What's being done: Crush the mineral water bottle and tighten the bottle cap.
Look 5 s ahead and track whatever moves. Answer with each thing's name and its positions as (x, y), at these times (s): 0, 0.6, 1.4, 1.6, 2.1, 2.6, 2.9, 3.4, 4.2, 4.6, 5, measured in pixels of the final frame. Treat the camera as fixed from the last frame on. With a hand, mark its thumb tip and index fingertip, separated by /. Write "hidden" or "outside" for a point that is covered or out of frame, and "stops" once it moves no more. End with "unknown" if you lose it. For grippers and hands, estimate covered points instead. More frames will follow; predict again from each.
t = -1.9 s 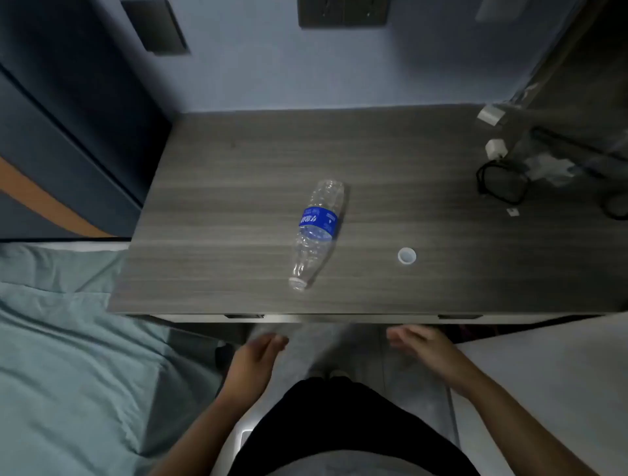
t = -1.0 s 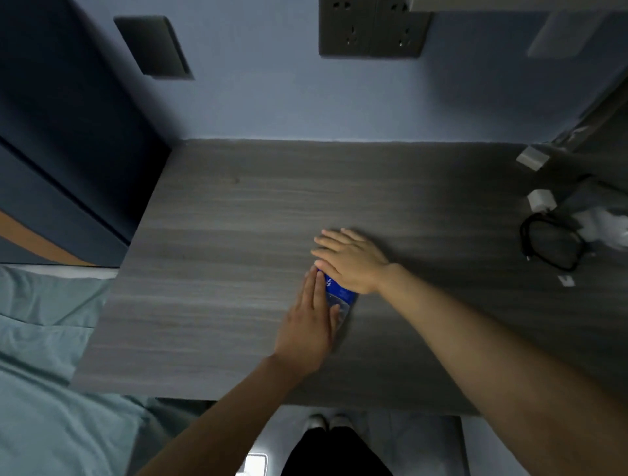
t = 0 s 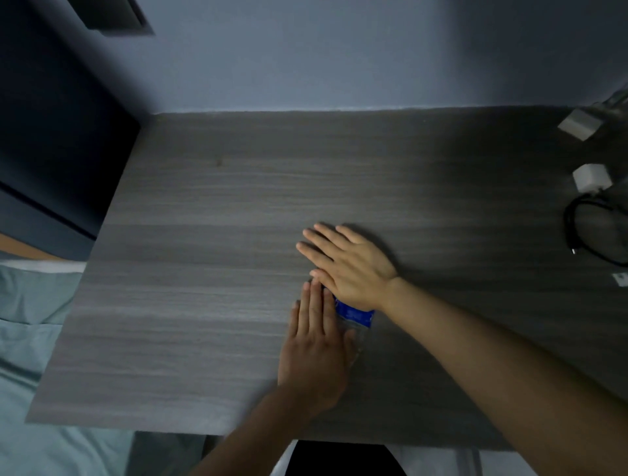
clear plastic water bottle with blue label: (351, 315) (340, 314) (337, 314) (333, 311) (318, 299) (296, 278) (289, 282) (280, 291) (273, 304) (279, 312) (355, 354)
small white bottle cap: (465, 355) (465, 355) (465, 355) (465, 355) (446, 352) (385, 375) (393, 377) (391, 388) (379, 400) (378, 424) outside
left hand: (349, 323)/(324, 281) (336, 339)/(321, 325) (342, 353)/(339, 346) (344, 347)/(343, 341) (340, 334)/(340, 331) (335, 314)/(335, 308) (336, 316)/(336, 315) (333, 319)/(333, 308) (323, 332)/(326, 328) (325, 346)/(329, 343) (362, 408)/(365, 411)
right hand: (310, 269)/(298, 237) (312, 266)/(308, 240) (341, 257)/(340, 240) (420, 279)/(422, 268) (429, 357)/(445, 332) (366, 396)/(383, 361) (362, 395)/(390, 376) (386, 368)/(385, 370) (380, 385)/(381, 378) (377, 400)/(375, 427) (439, 446)/(425, 451)

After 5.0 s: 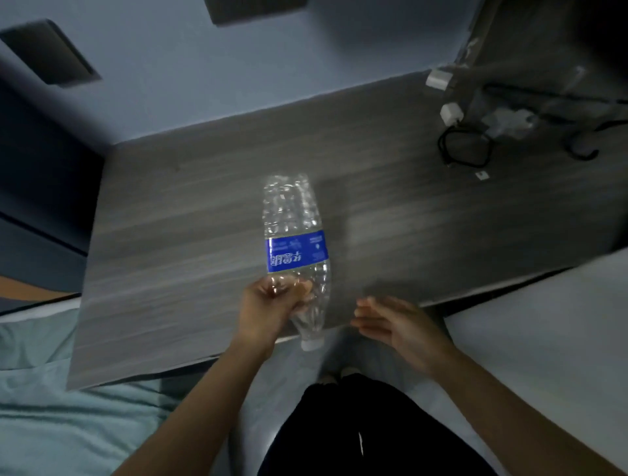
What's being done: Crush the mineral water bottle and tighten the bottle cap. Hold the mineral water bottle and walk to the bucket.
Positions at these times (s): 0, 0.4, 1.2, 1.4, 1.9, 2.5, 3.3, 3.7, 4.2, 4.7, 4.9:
clear plastic water bottle with blue label: (297, 257) (320, 340) outside outside outside outside hidden hidden hidden hidden hidden
small white bottle cap: (312, 343) (259, 411) outside outside outside outside hidden hidden hidden hidden hidden
left hand: (308, 286)/(308, 285) (304, 364)/(300, 360) outside outside outside outside unknown
right hand: (367, 301)/(356, 303) (415, 395)/(404, 393) outside outside outside outside unknown

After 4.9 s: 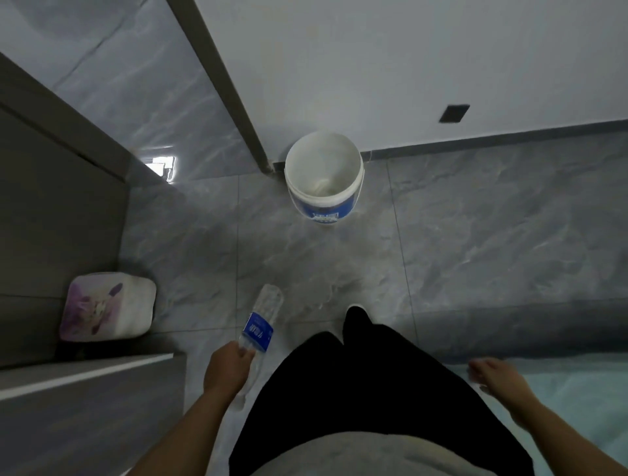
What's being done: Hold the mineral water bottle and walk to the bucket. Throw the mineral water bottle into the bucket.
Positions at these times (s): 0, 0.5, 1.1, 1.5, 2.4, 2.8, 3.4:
clear plastic water bottle with blue label: (257, 335) (252, 273) (272, 170) (291, 151) (322, 182) (321, 192) (320, 206)
small white bottle cap: (237, 403) (246, 298) (254, 202) (286, 175) (313, 201) hidden hidden
left hand: (251, 351)/(246, 363) (247, 286)/(243, 296) (267, 179)/(262, 182) (288, 157)/(286, 161) (317, 185)/(316, 189) unknown
right hand: (473, 365)/(467, 377) (440, 250)/(435, 261) (415, 199)/(411, 210) (378, 141)/(376, 150) (359, 152)/(355, 151) unknown

